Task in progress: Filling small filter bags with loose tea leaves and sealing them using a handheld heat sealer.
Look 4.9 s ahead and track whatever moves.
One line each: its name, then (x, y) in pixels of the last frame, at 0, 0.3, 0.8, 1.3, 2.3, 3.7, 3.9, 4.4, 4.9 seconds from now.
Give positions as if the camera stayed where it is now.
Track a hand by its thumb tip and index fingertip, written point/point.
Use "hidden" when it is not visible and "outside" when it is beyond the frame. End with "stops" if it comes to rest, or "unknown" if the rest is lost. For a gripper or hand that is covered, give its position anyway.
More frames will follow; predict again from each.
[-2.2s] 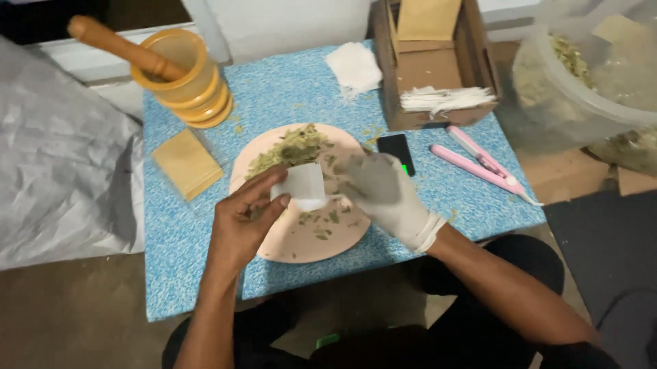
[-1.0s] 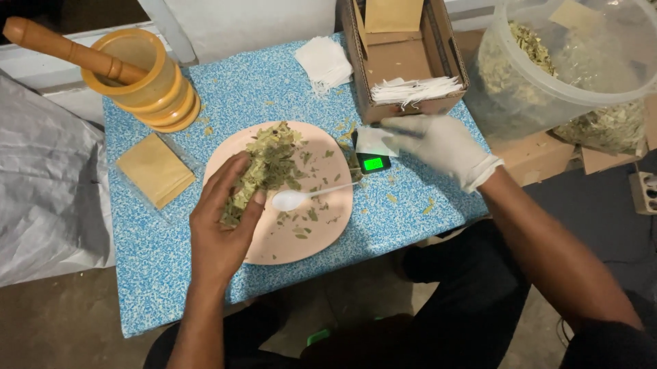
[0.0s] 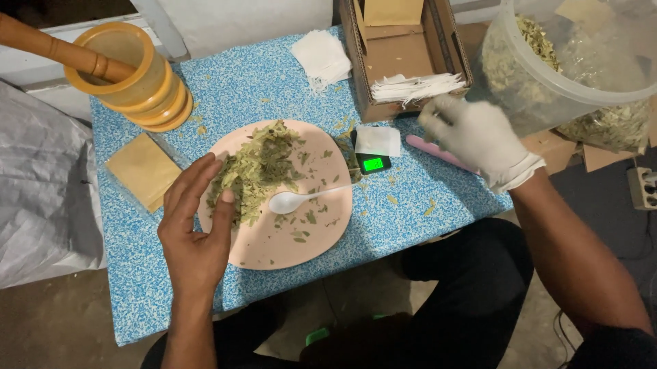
white filter bag: (378, 141) (378, 141) (376, 137) (340, 184) (283, 184) (274, 187) (271, 190) (277, 189) (279, 189)
pink handheld heat sealer: (443, 153) (443, 153) (443, 153) (443, 153) hidden (328, 172) (302, 174) (293, 170) (296, 169)
left hand: (225, 195)/(217, 164) (230, 194)/(222, 165) (230, 193)/(228, 167) (298, 222)/(302, 206) (292, 205)/(265, 161) (280, 204)/(239, 148) (275, 203)/(282, 190) (278, 195)/(249, 146) (280, 196)/(288, 194)
right hand: (425, 118)/(424, 123) (407, 138)/(403, 145) (400, 136)/(392, 132) (360, 181)/(342, 178) (397, 137)/(399, 114) (336, 176)/(323, 154) (312, 181)/(288, 154) (300, 181)/(286, 160) (306, 177)/(294, 158)

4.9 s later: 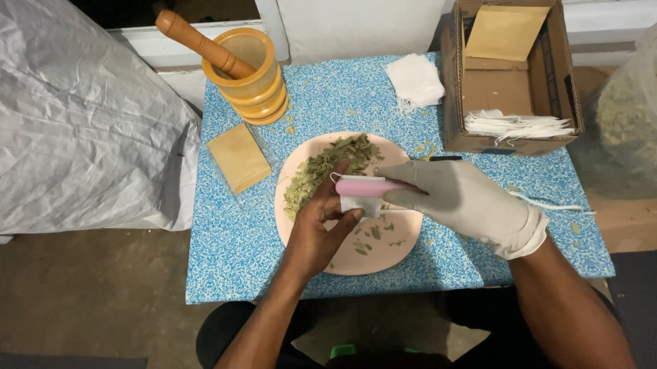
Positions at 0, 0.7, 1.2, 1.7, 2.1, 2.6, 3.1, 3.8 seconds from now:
white filter bag: (359, 202) (352, 210) (356, 207) (357, 200) (355, 203) (354, 196) stops
pink handheld heat sealer: (385, 188) (382, 202) (383, 193) (379, 186) (378, 190) (376, 185) (375, 175) (373, 175)
left hand: (361, 209)/(367, 209) (331, 194)/(342, 187) (315, 192)/(311, 163) (349, 208)/(343, 172) (343, 204)/(339, 178) (342, 199)/(336, 173) (345, 196)/(338, 166) (342, 190)/(347, 188)
right hand: (390, 196)/(378, 175) (376, 213)/(359, 208) (384, 203)/(387, 199) (383, 197)/(373, 167) (380, 201)/(371, 171) (383, 195)/(370, 169) (382, 185)/(371, 159) (372, 184)/(370, 158)

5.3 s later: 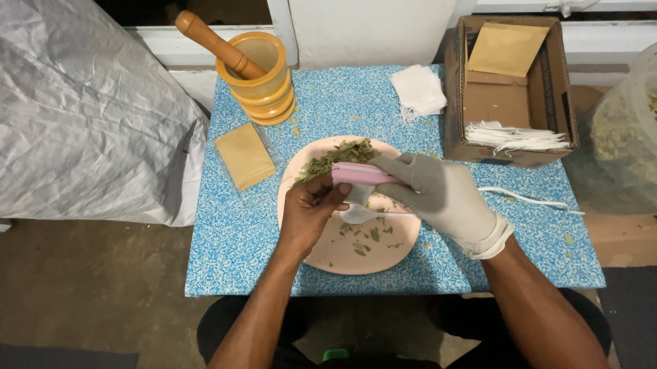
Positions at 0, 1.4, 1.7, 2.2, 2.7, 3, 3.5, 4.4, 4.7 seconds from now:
white filter bag: (356, 192) (358, 191) (360, 191) (361, 188) (362, 190) (364, 193) (364, 195) (361, 204) (362, 205)
pink handheld heat sealer: (378, 175) (380, 179) (380, 177) (380, 171) (382, 173) (385, 176) (385, 177) (384, 191) (386, 191)
left hand: (351, 182)/(351, 186) (352, 188)/(350, 191) (352, 183)/(353, 184) (357, 186)/(353, 188) (356, 185)/(353, 187) (361, 190)/(357, 189) (357, 183)/(356, 179) (359, 193)/(360, 187) (360, 195)/(360, 191)
right hand: (377, 184)/(375, 159) (385, 185)/(387, 162) (385, 184)/(387, 162) (387, 181)/(387, 165) (386, 185)/(385, 167) (388, 184)/(388, 167) (387, 185)/(388, 167) (386, 197)/(385, 174) (386, 198)/(386, 177)

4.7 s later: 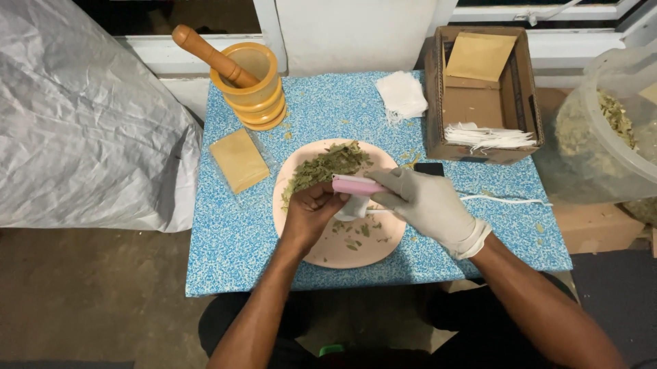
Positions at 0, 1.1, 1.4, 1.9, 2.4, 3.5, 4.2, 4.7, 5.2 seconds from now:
white filter bag: (353, 203) (343, 189) (341, 189) (343, 192) (349, 196) (352, 203) (353, 207) (432, 121) hidden
pink handheld heat sealer: (374, 188) (487, 181) (492, 189) (486, 193) (501, 202) stops
left hand: (351, 193)/(350, 190) (336, 189)/(333, 195) (336, 188)/(335, 187) (338, 188)/(335, 197) (342, 193)/(334, 205) (348, 198)/(350, 195) (355, 199)/(353, 196) (339, 188)/(344, 174) (324, 183)/(331, 171)
right hand: (375, 195)/(374, 176) (483, 193)/(488, 165) (490, 203)/(498, 184) (484, 207)/(494, 185) (476, 188)/(479, 179) (357, 193)/(355, 189) (351, 195)/(345, 190) (458, 114)/(454, 105) (491, 121)/(497, 121)

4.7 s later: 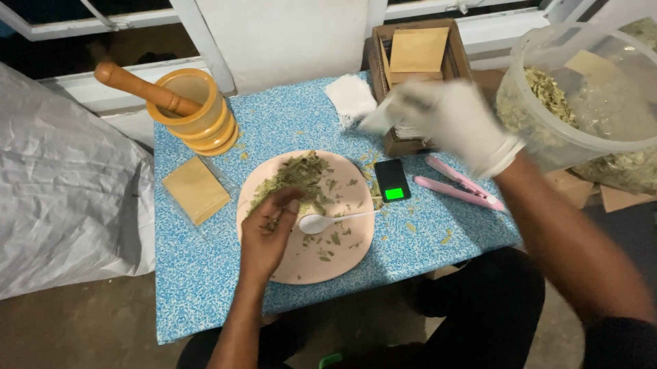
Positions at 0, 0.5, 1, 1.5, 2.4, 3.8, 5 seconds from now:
left hand: (296, 203)/(299, 187) (279, 200)/(285, 187) (274, 198)/(278, 184) (272, 198)/(277, 185) (272, 200)/(278, 188) (247, 213)/(254, 199) (248, 227)/(255, 222)
right hand: (398, 111)/(393, 103) (437, 110)/(443, 109) (449, 121)/(434, 114) (440, 166)/(433, 119) (442, 159)/(436, 122) (330, 224)/(325, 218) (329, 228)/(326, 221)

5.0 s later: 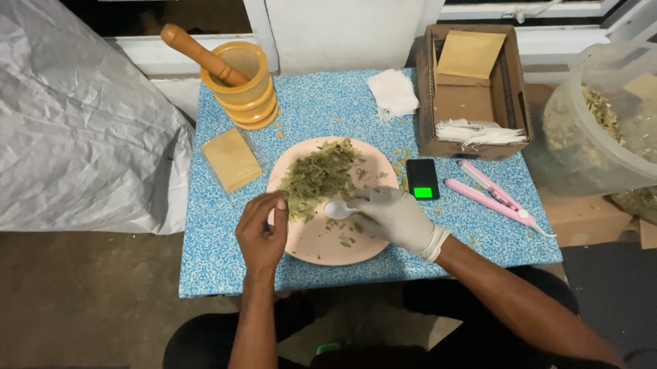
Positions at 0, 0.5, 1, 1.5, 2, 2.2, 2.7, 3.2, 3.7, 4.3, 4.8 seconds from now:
white filter bag: hidden hidden hidden hidden hidden (390, 92) (366, 92) (338, 197) (340, 195) (334, 198) (329, 201)
left hand: (280, 200)/(288, 197) (280, 197)/(288, 194) (277, 196)/(285, 193) (276, 196)/(284, 192) (276, 195)/(284, 194) (277, 197)/(284, 195) (293, 182)/(289, 158) (336, 193)/(330, 184) (328, 187)/(331, 183) (322, 187)/(322, 184) (315, 187)/(319, 181)
right hand: (355, 215)/(353, 209) (381, 137)/(383, 133) (396, 108)/(400, 97) (392, 102)/(398, 96) (395, 106)/(399, 102) (400, 93)/(401, 95) (369, 96)/(367, 100) (346, 192)/(348, 189) (351, 178)/(352, 177) (343, 191)/(341, 179) (336, 210)/(329, 190)

